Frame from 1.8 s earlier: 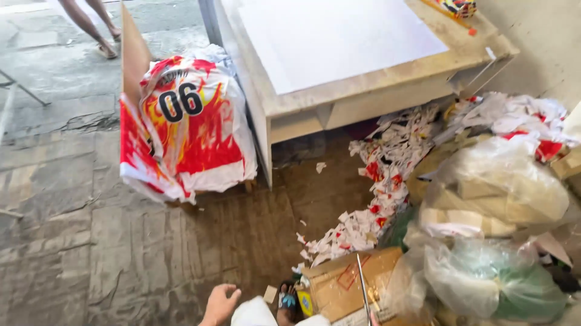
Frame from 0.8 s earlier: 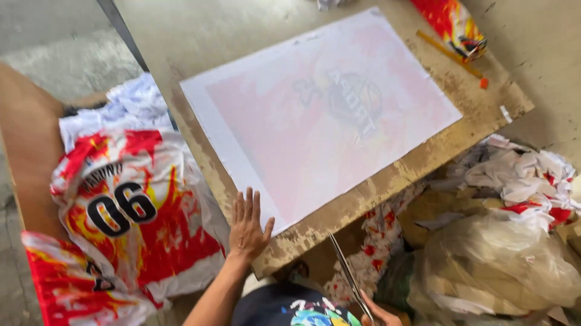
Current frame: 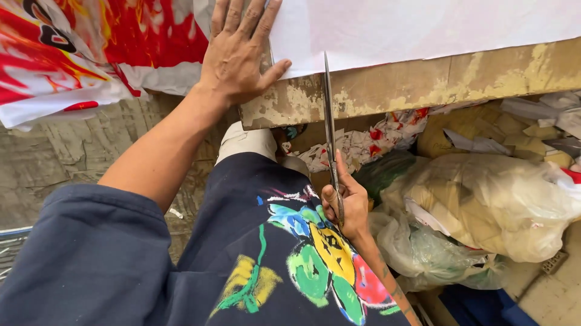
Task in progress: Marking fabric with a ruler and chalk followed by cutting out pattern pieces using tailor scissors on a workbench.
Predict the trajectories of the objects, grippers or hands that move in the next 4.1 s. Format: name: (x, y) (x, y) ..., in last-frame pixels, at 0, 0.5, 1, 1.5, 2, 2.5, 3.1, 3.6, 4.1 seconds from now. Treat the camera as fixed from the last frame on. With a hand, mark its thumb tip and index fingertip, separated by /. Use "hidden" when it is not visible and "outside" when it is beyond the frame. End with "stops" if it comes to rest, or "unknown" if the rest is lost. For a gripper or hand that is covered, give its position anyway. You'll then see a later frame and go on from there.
metal tailor scissors: (331, 149) (320, 124) (320, 117) (318, 81) (315, 45) outside outside outside outside
left hand: (292, 58)/outside (293, 55)/outside (297, 56)/outside (295, 63)/outside outside outside outside outside outside
right hand: (324, 183)/(338, 152) (321, 163)/(329, 134) (317, 159)/(331, 125) (308, 127)/(328, 89) (301, 89)/(322, 60) (292, 20)/outside outside outside outside

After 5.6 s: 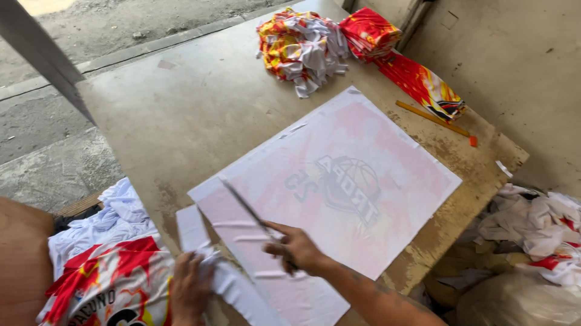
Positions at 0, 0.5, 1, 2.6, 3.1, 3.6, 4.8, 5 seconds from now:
metal tailor scissors: (263, 227) (481, 186) (460, 155) (457, 143) stops
white and pink printed fabric panel: (327, 195) (327, 195) (327, 195) (347, 179) (347, 175) (351, 167) (367, 230) (371, 234)
right hand: (265, 247)/(263, 222) (488, 208)/(491, 189) (474, 171)/(462, 154) (457, 187)/(461, 187) (458, 185)/(462, 186) (446, 179)/(445, 171) (453, 189)/(447, 187) (462, 192)/(457, 188)

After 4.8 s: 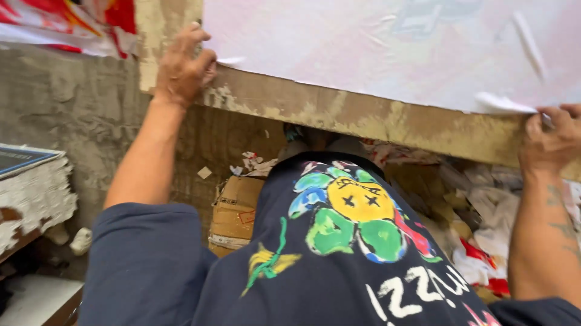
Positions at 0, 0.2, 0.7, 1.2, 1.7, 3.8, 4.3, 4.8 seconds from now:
white and pink printed fabric panel: (390, 41) (388, 47) (375, 52) (380, 33) (371, 39) (382, 41) (360, 41) (368, 35)
left hand: (210, 57)/(208, 56) (208, 61)/(201, 60) (140, 7)/(141, 10) outside outside outside outside outside
right hand: (540, 114)/(539, 106) (543, 124)/(547, 115) outside outside outside unknown

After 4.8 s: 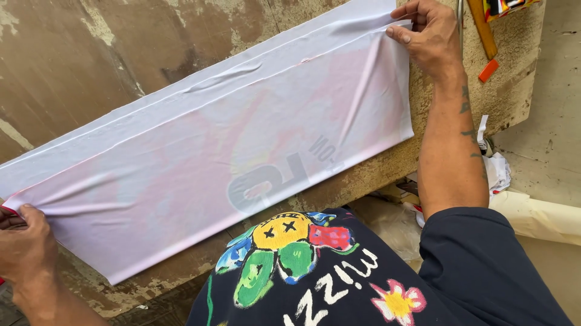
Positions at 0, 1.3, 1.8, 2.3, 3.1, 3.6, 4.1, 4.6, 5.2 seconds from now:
white and pink printed fabric panel: (236, 145) (233, 138) (239, 129) (250, 126) (235, 135) (270, 111) (302, 113) (306, 104) (296, 105)
left hand: (21, 203)/(27, 219) (4, 205)/outside (20, 197)/outside (124, 240)/(66, 250) (342, 53)/(341, 50) (364, 19)/(363, 23) (373, 29)/(376, 29) (352, 26)/(348, 37) (337, 14)/outside
right hand: (385, 31)/(392, 17) (377, 23)/(399, 0) unknown

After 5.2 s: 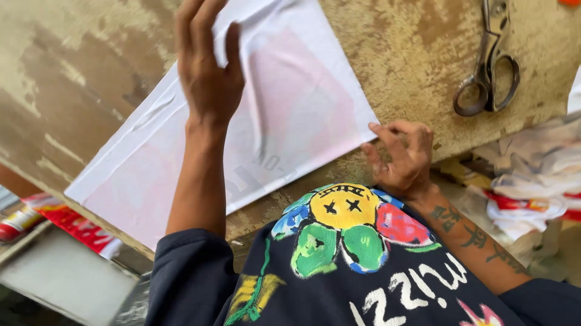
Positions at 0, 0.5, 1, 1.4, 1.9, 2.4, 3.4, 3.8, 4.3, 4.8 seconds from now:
white and pink printed fabric panel: (236, 127) (213, 159) stops
yellow-orange ruler: (364, 35) (364, 35) (364, 35) outside (294, 119) (302, 127) (305, 115) (302, 109) (312, 112) (312, 102)
red-orange tailor's chalk: (560, 4) (560, 4) (560, 4) (560, 4) (560, 4) (514, 10) (338, 96) (315, 102) (317, 93) (287, 71)
left hand: (229, 29)/(220, 10) (155, 167)/(124, 160) (219, 83)/(177, 69) (352, 96)/(326, 69) (313, 123)/(288, 103) (323, 116)/(298, 82) stops
right hand: (363, 143)/(370, 124) (261, 117)/(250, 53) outside outside (335, 156)/(341, 144) (509, 7)/outside (350, 72)/(352, 66) (325, 81)/(336, 76) (328, 74)/(331, 60) (305, 49)/(307, 58)

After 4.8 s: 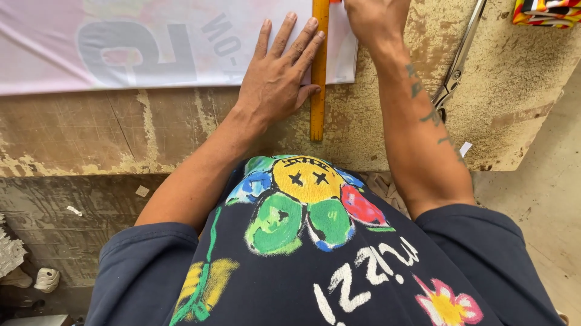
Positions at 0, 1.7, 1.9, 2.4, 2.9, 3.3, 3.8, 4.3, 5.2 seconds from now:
yellow-orange ruler: (320, 63) (412, 69) (392, 32) (390, 45) (319, 84) (321, 79) (323, 78) (320, 80) (319, 82)
red-orange tailor's chalk: (335, 2) (406, 131) (406, 156) (447, 122) (444, 108) (440, 96) (436, 79) (353, 79) (321, 80)
left hand: (320, 87)/(323, 32) (254, 87)/(220, 45) (34, 50)/outside (25, 91)/outside (312, 109)/(313, 85) (316, 111)/(317, 82) (321, 115)/(318, 82) (325, 122)/(318, 83) (324, 126)/(316, 84)
right hand: (342, 5)/(342, 15) (401, 80)/(420, 71) (400, 105)/(411, 98) (414, 94)/(434, 75) (374, 95)/(380, 75) (374, 86)/(382, 69) (390, 80)/(413, 53) (346, 70)/(347, 50) (324, 67)/(322, 60)

